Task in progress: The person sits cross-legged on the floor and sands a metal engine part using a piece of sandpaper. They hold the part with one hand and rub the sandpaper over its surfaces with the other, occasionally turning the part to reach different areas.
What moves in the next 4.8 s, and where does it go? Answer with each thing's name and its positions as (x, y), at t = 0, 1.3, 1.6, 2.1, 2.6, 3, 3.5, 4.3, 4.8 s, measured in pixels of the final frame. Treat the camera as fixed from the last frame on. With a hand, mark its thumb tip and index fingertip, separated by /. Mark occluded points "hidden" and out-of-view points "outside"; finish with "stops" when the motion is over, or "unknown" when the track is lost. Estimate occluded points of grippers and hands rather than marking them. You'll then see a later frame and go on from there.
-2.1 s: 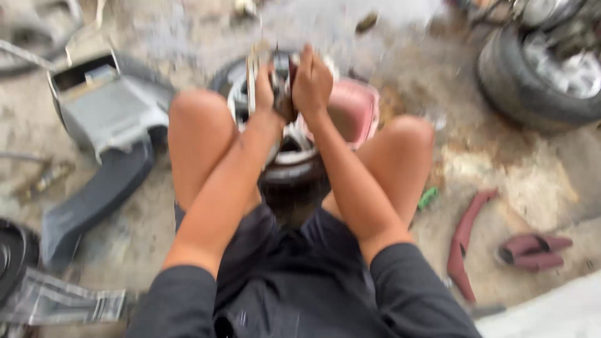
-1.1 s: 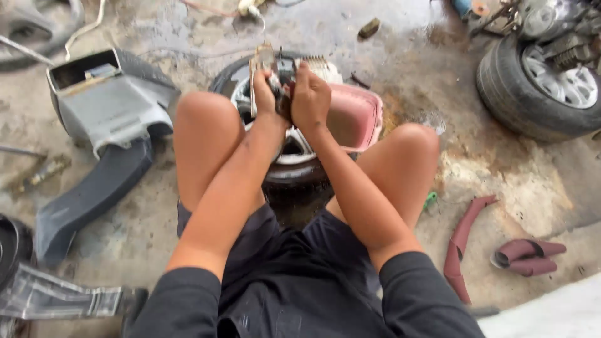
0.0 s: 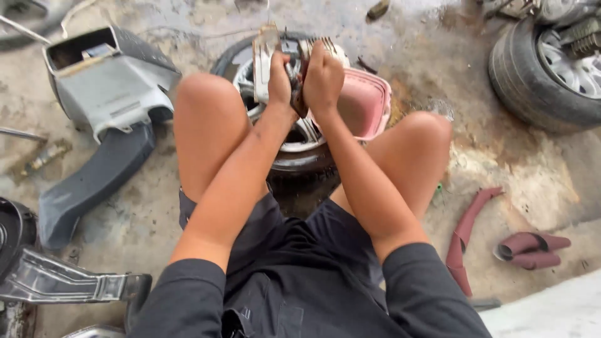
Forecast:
left hand: (285, 55)/(291, 64) (283, 52)/(293, 61) (287, 39)/(293, 52) (289, 44)/(299, 55) (280, 49)/(283, 57) (288, 54)/(300, 62) (280, 48)/(291, 53) (287, 53)/(292, 64) (287, 54)/(296, 65)
right hand: (315, 42)/(314, 76) (324, 42)/(322, 73) (324, 38)/(319, 73) (323, 31)/(324, 60) (313, 48)/(314, 78) (321, 44)/(319, 75) (314, 42)/(317, 73) (314, 42)/(317, 73) (318, 46)/(316, 75)

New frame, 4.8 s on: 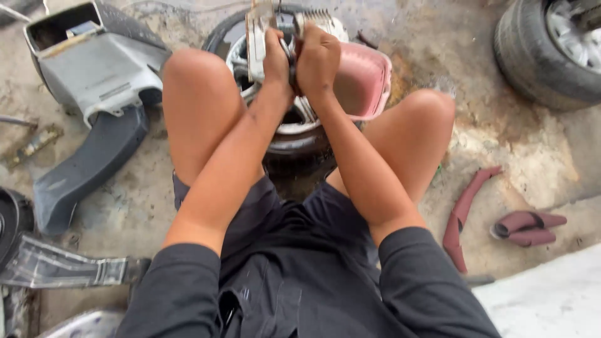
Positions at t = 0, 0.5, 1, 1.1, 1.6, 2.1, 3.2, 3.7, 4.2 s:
left hand: (279, 36)/(289, 48) (280, 37)/(286, 54) (275, 29)/(289, 39) (278, 37)/(292, 43) (274, 32)/(280, 43) (271, 45)/(279, 59) (274, 35)/(286, 47) (269, 26)/(287, 35) (264, 29)/(283, 33)
right hand: (312, 27)/(310, 59) (318, 26)/(308, 48) (296, 8)/outside (294, 7)/outside (300, 26)/(298, 7) (292, 48)/(282, 20) (296, 24)/(284, 9) (281, 44)/(268, 24) (292, 23)/(278, 8)

